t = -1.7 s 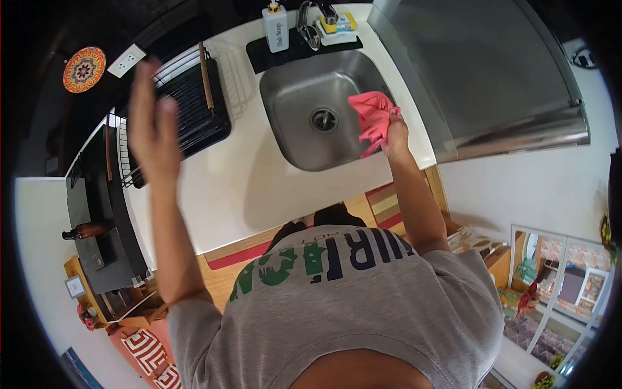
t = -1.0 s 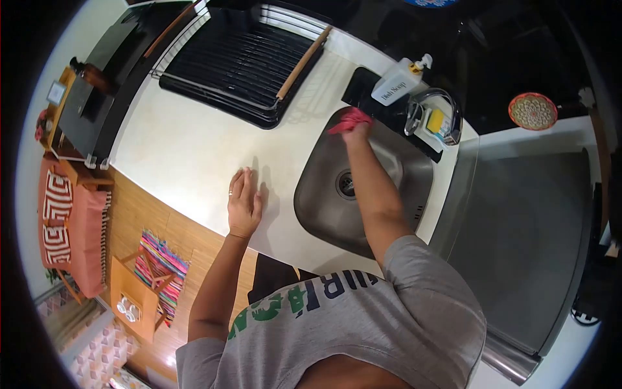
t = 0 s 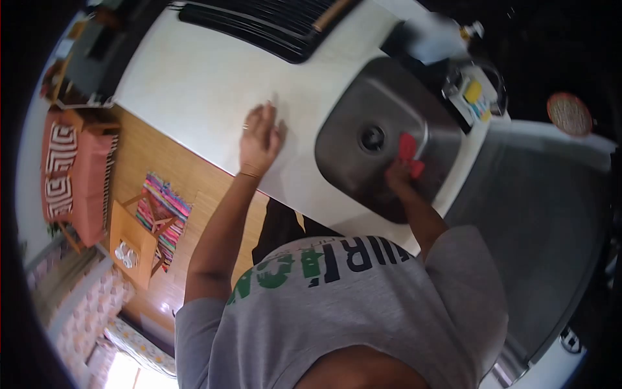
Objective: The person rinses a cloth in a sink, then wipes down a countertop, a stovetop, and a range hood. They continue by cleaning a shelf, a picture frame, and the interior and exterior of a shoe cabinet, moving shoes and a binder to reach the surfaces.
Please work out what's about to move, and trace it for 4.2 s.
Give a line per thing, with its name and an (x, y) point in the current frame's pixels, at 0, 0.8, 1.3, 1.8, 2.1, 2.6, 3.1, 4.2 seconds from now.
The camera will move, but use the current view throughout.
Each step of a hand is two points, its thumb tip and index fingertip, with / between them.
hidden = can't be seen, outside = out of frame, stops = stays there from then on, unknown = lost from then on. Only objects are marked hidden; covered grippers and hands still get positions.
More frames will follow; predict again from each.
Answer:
red cloth: (409, 156) (393, 151) (394, 136) (387, 130) (394, 132) (392, 115) (386, 135) (377, 115)
left hand: (276, 128)/(272, 104) (388, 138)/(399, 110) (426, 111)/(409, 112) (411, 108)/(409, 101) (419, 108)/(416, 108) (410, 81)/(419, 86) (398, 128)/(399, 128) (389, 93)/(397, 108)
right hand: (395, 162)/(397, 162) (412, 116)/(399, 124) (453, 86)/(449, 92) (453, 90)/(451, 90) (440, 92)/(431, 93) (407, 106)/(398, 99) (401, 100)/(401, 111) (470, 17)/(477, 22)

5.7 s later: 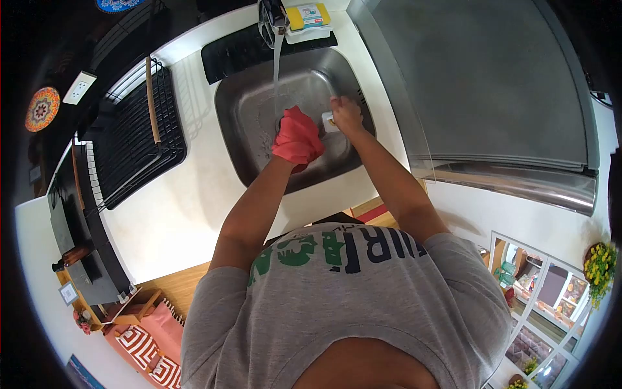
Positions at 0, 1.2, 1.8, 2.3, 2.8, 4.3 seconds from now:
red cloth: (297, 138) (286, 147) (269, 154) (282, 162) (275, 157) (299, 142)
left hand: (318, 135)/(312, 129) (308, 135)/(304, 138) (270, 140)/(278, 130) (272, 153)/(275, 147) (271, 166)/(279, 147) (301, 140)/(307, 135)
right hand: (332, 96)/(338, 102) (327, 94)/(332, 102) (299, 139)/(295, 136) (264, 148)/(271, 150) (303, 117)/(295, 123) (326, 91)/(329, 93)

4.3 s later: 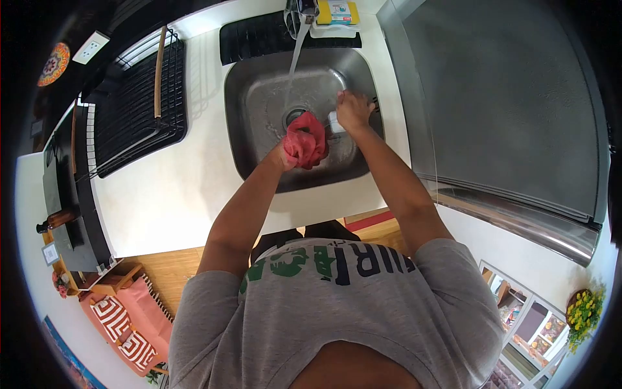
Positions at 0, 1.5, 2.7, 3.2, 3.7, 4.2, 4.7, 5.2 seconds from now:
red cloth: (304, 140) (278, 142) (278, 140) (279, 140) (278, 140) (289, 140) (304, 143) (311, 130)
white dish soap pump bottle: (337, 122) (308, 121) (254, 14) stops
left hand: (308, 139)/(314, 134) (271, 147)/(274, 145) (278, 147)/(281, 141) (279, 146)/(283, 138) (284, 140)/(289, 130) (294, 123)/(304, 128) (307, 120)/(313, 124) (291, 115)/(307, 119)
right hand: (341, 92)/(344, 95) (324, 100)/(316, 96) (258, 9)/outside (255, 12)/outside (288, 113)/(272, 97) (287, 126)/(286, 125) (294, 123)/(298, 121) (317, 123)/(314, 118)

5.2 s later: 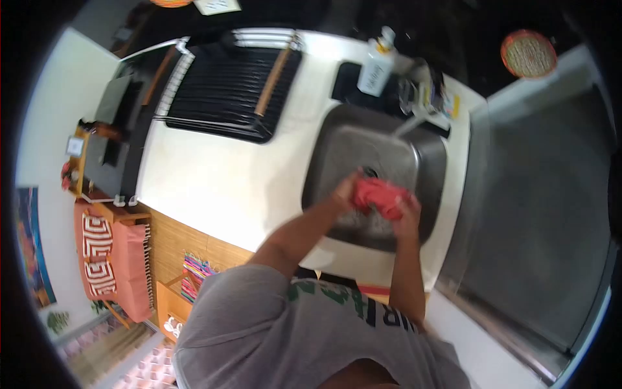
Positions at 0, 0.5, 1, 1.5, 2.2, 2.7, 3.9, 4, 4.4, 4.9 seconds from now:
red cloth: (380, 196) (363, 200) (380, 193) (372, 197) (365, 206) (368, 176) (378, 172) (380, 171) (389, 171) (387, 166)
left hand: (368, 174)/(379, 183) (368, 180)/(375, 187) (383, 187)/(391, 190) (359, 174)/(369, 174) (381, 196)/(382, 197) (358, 175)/(370, 180) (400, 141)/(404, 137) (402, 141)/(407, 137) (409, 138)/(414, 136) (406, 141)/(410, 140)
right hand: (391, 195)/(390, 189) (360, 184)/(365, 188) (403, 176)/(374, 176) (378, 178)/(377, 179) (372, 189)/(374, 181) (361, 169)/(361, 176) (394, 136)/(383, 137) (398, 135)/(388, 136) (397, 129)/(388, 128) (413, 125)/(410, 123)

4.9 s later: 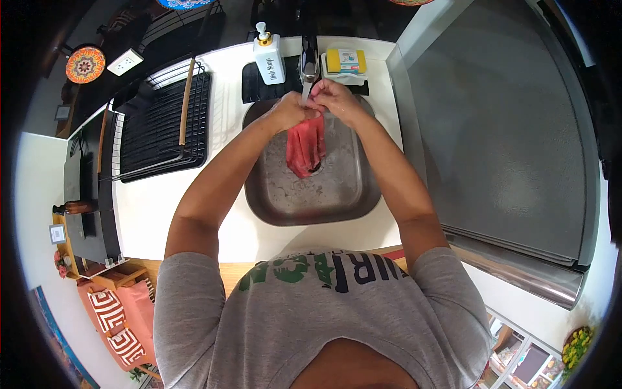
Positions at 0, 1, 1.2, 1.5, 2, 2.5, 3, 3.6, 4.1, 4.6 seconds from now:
red cloth: (305, 143) (286, 143) (283, 146) (292, 142) (294, 135) (276, 114) (292, 141) (288, 108) (293, 134) (293, 141)
left hand: (315, 113)/(319, 110) (281, 140)/(279, 125) (296, 128)/(292, 107) (308, 113)/(304, 106) (306, 102)/(305, 102) (269, 82)/(275, 84) (302, 123)/(291, 95) (288, 67)/(276, 36) (283, 109)/(275, 78) (306, 102)/(294, 68)
right hand: (315, 96)/(312, 95) (298, 121)/(291, 117) (297, 121)/(289, 116) (300, 107)/(296, 96) (308, 100)/(304, 95) (302, 128)/(300, 128) (293, 109)/(295, 107) (300, 102)/(295, 102) (298, 116)/(295, 109) (293, 91)/(293, 88)

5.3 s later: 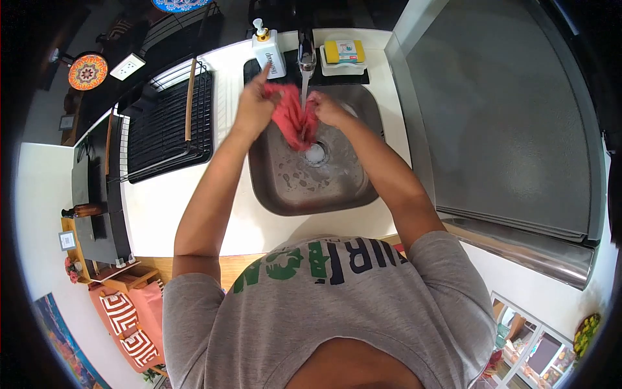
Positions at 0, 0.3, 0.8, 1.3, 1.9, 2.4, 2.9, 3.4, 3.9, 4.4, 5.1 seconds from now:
red cloth: (294, 115) (295, 134) (297, 104) (284, 102) (303, 126) (291, 95) (286, 126) (298, 132) (299, 117) (278, 87) (295, 118)
left hand: (281, 94)/(268, 64) (300, 120)/(276, 80) (292, 62)/(261, 34) (271, 64)/(235, 34) (311, 93)/(289, 58) (277, 61)/(249, 33) (288, 111)/(297, 112) (293, 122)/(291, 123) (304, 80)/(300, 81) (258, 35)/(266, 46) (303, 92)/(301, 77)
right hand: (310, 105)/(305, 99) (297, 100)/(300, 96) (300, 87)/(296, 91) (311, 104)/(311, 102) (290, 86)/(298, 80) (306, 113)/(304, 115) (275, 118)/(280, 121) (295, 98)/(302, 93) (298, 81)/(296, 78) (309, 114)/(308, 117) (288, 82)/(294, 80)

